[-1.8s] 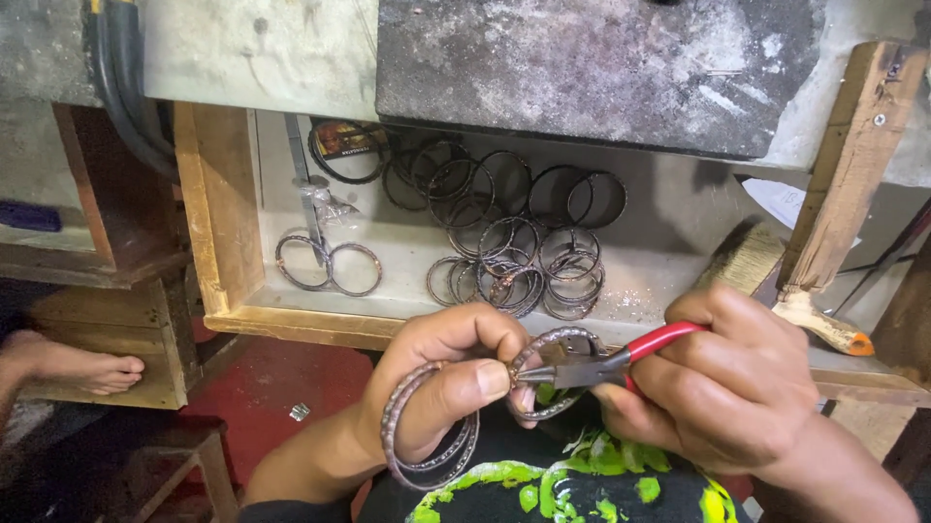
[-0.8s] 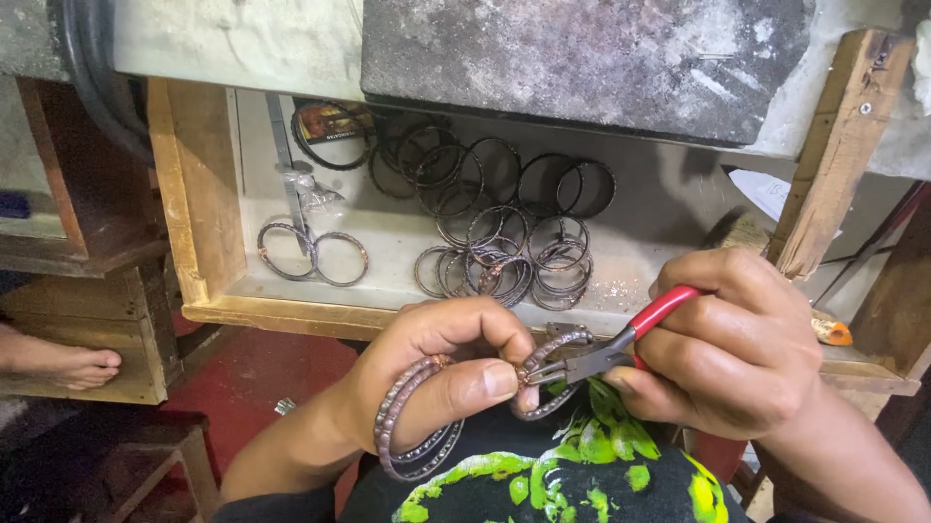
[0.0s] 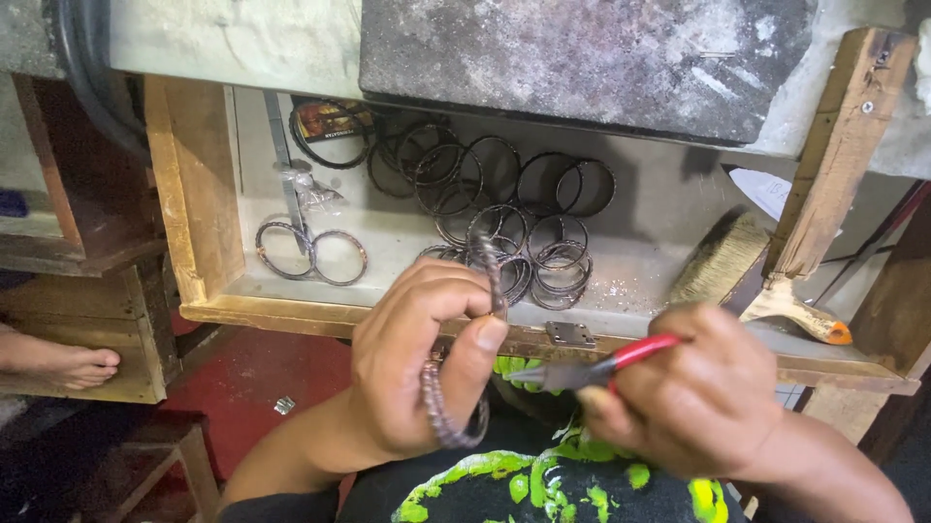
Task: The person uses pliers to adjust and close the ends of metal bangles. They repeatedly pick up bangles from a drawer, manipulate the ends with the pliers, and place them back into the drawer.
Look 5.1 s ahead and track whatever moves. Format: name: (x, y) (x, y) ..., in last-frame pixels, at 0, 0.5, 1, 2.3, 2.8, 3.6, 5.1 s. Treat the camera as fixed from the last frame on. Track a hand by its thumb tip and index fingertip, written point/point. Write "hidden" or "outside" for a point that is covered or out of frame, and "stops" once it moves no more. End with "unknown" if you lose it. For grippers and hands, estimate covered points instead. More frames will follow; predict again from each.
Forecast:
red-handled pliers: (599, 372) (602, 348) (603, 353) (595, 329) (612, 343) (570, 297) (622, 365)
textured metal bangle: (490, 279) (540, 334) (538, 333) (480, 315) (486, 340) (507, 381) (488, 391)
textured metal bangle: (460, 404) (438, 421) (438, 426) (453, 375) (453, 377) (470, 405) (443, 414)
textured metal bangle: (451, 410) (428, 426) (428, 430) (444, 380) (445, 381) (460, 410) (429, 416)
left hand: (487, 329)/(490, 320) (495, 352)/(514, 352) (501, 354)/(515, 343) (515, 309)/(535, 294) (523, 319)/(540, 312) (531, 352)/(542, 328) (516, 351)/(534, 351)
right hand: (597, 390)/(635, 378) (595, 374)/(627, 355) (597, 373)/(638, 367) (616, 405)/(603, 355) (606, 394)/(621, 360) (577, 362)/(568, 332) (615, 378)/(663, 380)

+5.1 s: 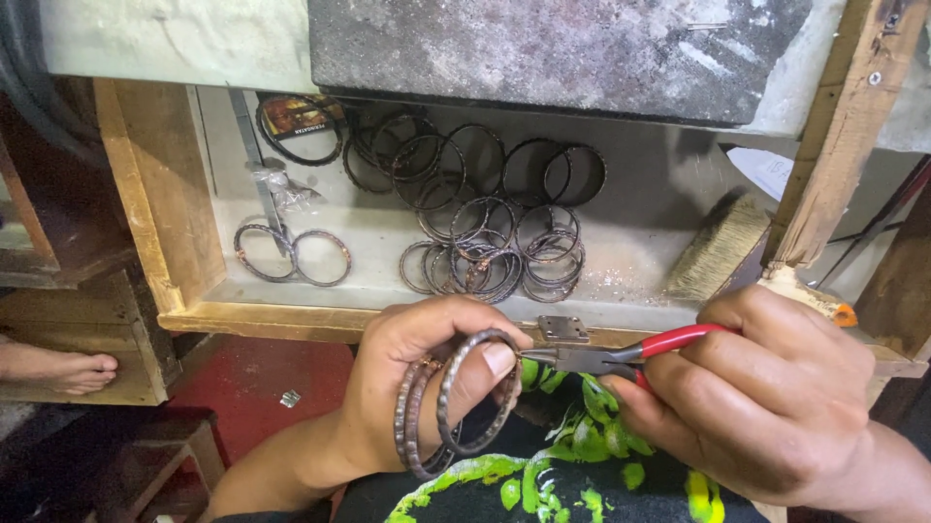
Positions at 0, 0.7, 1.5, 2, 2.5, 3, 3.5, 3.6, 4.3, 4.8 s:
red-handled pliers: (618, 360) (610, 358) (601, 347) (599, 352) (599, 344) (668, 430) (591, 376) (706, 448) (619, 395) (737, 456)
textured metal bangle: (479, 392) (496, 383) (456, 363) (462, 359) (466, 383) (466, 380) (469, 387) (469, 389) (473, 400) (473, 405)
textured metal bangle: (432, 418) (450, 416) (416, 402) (417, 400) (419, 409) (416, 406) (422, 417) (420, 420) (432, 427) (429, 435)
textured metal bangle: (417, 421) (437, 422) (406, 409) (407, 409) (404, 413) (403, 409) (407, 422) (405, 423) (415, 434) (409, 440)
left hand: (506, 351)/(526, 349) (497, 340)/(511, 322) (503, 352)/(515, 363) (506, 352)/(514, 361) (504, 357)/(519, 353) (505, 355)/(522, 358) (504, 363)/(518, 356) (505, 361)/(520, 358) (505, 371)/(520, 358) (512, 372)/(532, 361)
right hand: (610, 374)/(661, 375) (599, 377)/(652, 371) (601, 372)/(638, 359) (600, 370)/(639, 362) (600, 364)/(641, 367) (694, 431)/(659, 419) (604, 437)/(622, 387) (659, 448)/(671, 419) (633, 416)/(651, 409) (673, 446)/(703, 412)

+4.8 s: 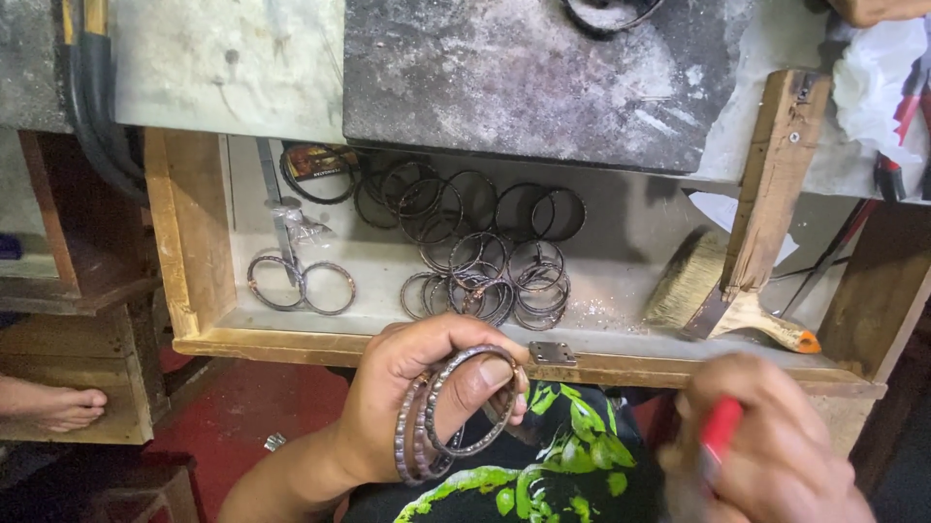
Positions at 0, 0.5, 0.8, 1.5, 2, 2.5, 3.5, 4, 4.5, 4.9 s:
red-handled pliers: (708, 453) (680, 426) (607, 391) (598, 392) (582, 385) (591, 382) (595, 389) (597, 393) (589, 389) (597, 372)
textured metal bangle: (471, 400) (480, 414) (477, 413) (470, 413) (461, 381) (480, 414) (468, 407) (480, 426) (471, 405) (462, 386)
textured metal bangle: (432, 427) (435, 430) (436, 433) (427, 441) (420, 431) (432, 435) (426, 443) (434, 446) (429, 446) (423, 432)
textured metal bangle: (415, 431) (420, 435) (421, 437) (412, 446) (408, 437) (418, 441) (415, 447) (419, 449) (416, 450) (411, 437)
left hand: (506, 369)/(523, 362) (510, 372)/(527, 366) (511, 372)/(527, 363) (498, 381)/(521, 371) (502, 372)/(519, 374) (502, 371)/(509, 366) (501, 378)/(524, 370) (514, 388)/(530, 377) (508, 382)/(528, 382) (504, 368)/(524, 367)
right hand: (653, 447)/(677, 415) (634, 473)/(666, 417) (591, 417)/(629, 412) (583, 422)/(629, 425) (571, 411)/(610, 414) (584, 406)/(623, 416) (607, 415)/(628, 415) (596, 417)/(628, 421) (579, 412)/(626, 416) (587, 392)/(623, 390)

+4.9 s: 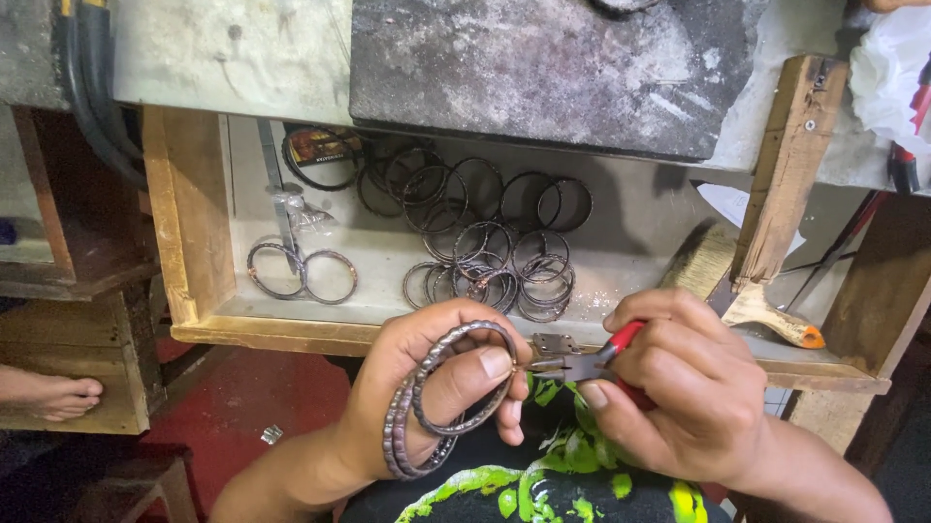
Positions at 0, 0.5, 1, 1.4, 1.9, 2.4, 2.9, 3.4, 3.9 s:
textured metal bangle: (464, 378) (473, 376) (477, 385) (495, 418) (541, 429) (516, 428) (506, 434) (463, 380) (469, 380)
textured metal bangle: (425, 424) (431, 429) (438, 438) (448, 431) (478, 440) (469, 433) (470, 442) (423, 421) (426, 421)
textured metal bangle: (413, 429) (420, 434) (425, 443) (432, 436) (465, 452) (455, 442) (456, 449) (410, 427) (413, 427)
left hand: (506, 360)/(526, 360) (510, 358)/(530, 363) (508, 363)/(532, 339) (522, 377)/(523, 357) (517, 384)/(519, 355) (509, 368)/(517, 353) (512, 389)/(526, 363) (508, 366)/(528, 368) (512, 367)/(527, 369)
right hand: (590, 385)/(625, 383) (578, 384)/(626, 381) (586, 372)/(627, 372) (593, 399)/(631, 404) (587, 402)/(621, 404) (588, 398)/(612, 405) (593, 399)/(626, 403) (590, 373)/(622, 360) (591, 372)/(628, 362)

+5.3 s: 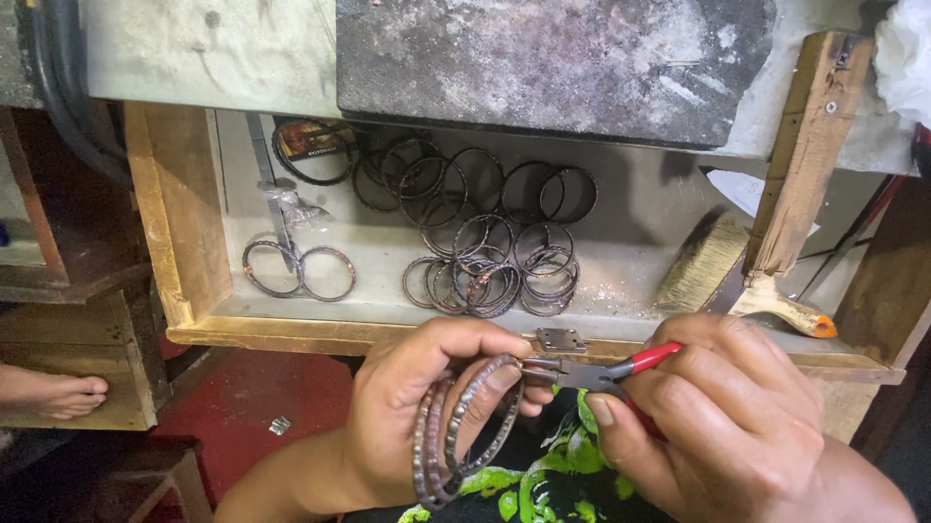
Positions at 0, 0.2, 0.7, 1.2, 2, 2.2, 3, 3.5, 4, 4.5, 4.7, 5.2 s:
red-handled pliers: (605, 378) (606, 380) (604, 384) (608, 362) (597, 362) (586, 352) (559, 359) (550, 333) (581, 322) (554, 345) (610, 296) (598, 311)
textured metal bangle: (484, 414) (493, 421) (494, 416) (464, 392) (464, 382) (457, 367) (520, 392) (518, 351) (551, 311) hidden hidden hidden
textured metal bangle: (445, 439) (457, 443) (464, 441) (431, 435) (418, 426) (419, 421) (441, 452) (442, 414) (440, 387) (520, 342) (547, 345) (547, 376)
textured metal bangle: (429, 445) (442, 452) (450, 449) (415, 442) (406, 430) (408, 427) (431, 461) (432, 423) (431, 393) (463, 408) (421, 440) (415, 437)
left hand: (511, 372)/(520, 347) (499, 366)/(513, 345) (500, 360)/(508, 341) (498, 362)/(517, 343) (502, 362)/(521, 363) (502, 352)/(516, 359) (497, 399)/(504, 366) (478, 354)/(492, 319) (451, 336)/(463, 287) (494, 346)/(501, 289) (486, 374)/(511, 336) (489, 386)/(537, 361)
right hand: (600, 392)/(631, 393) (599, 399)/(634, 398) (601, 395)/(647, 414) (599, 375)/(638, 383) (587, 375)/(633, 378) (582, 371)/(615, 361) (533, 401)/(551, 375) (534, 367)/(546, 342) (553, 335)/(571, 319) (536, 376)/(537, 344) (588, 347)/(586, 312) (589, 366)/(586, 331)

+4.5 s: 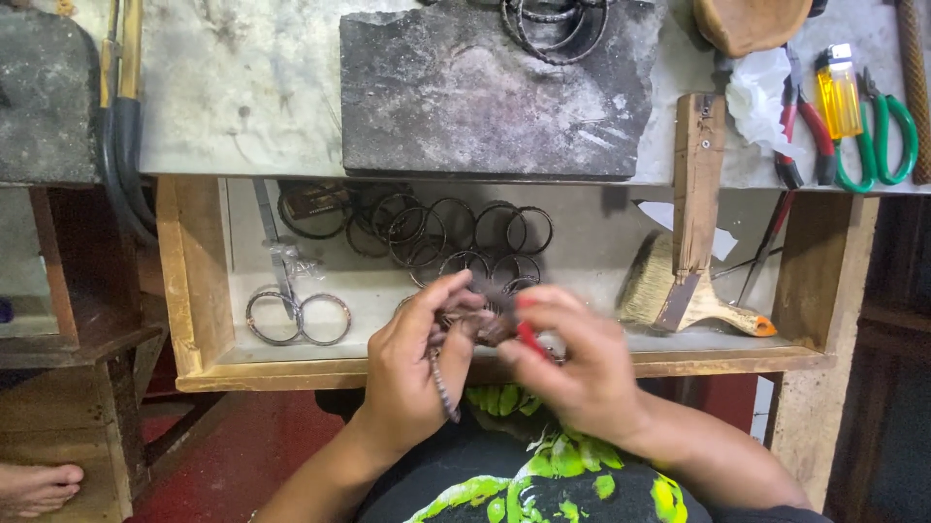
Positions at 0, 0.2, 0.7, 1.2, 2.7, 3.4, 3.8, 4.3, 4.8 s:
red-handled pliers: (516, 323) (557, 277) (550, 294) (534, 302) (611, 386) (558, 369) (556, 370) (556, 373) (574, 363)
textured metal bangle: (487, 323) (510, 321) (512, 346) (508, 374) (448, 373) (456, 399) (460, 404) (458, 401) (441, 382)
textured metal bangle: (444, 385) (408, 410) (402, 399) (430, 426) (412, 420) (424, 439) (426, 442) (432, 437) (403, 435)
left hand: (465, 328)/(466, 279) (459, 345)/(478, 314) (461, 344)/(501, 329) (487, 390)/(494, 354) (471, 342)/(492, 332) (471, 358)/(475, 334) (466, 364)/(474, 334) (466, 361)/(474, 335) (470, 354)/(497, 355)
right hand: (504, 350)/(502, 325) (545, 323)/(540, 293) (549, 340)/(544, 313) (538, 354)/(529, 332) (576, 433)/(602, 372) (546, 393)/(570, 379) (549, 397)/(577, 385) (551, 392)/(586, 387) (573, 380)/(600, 374)

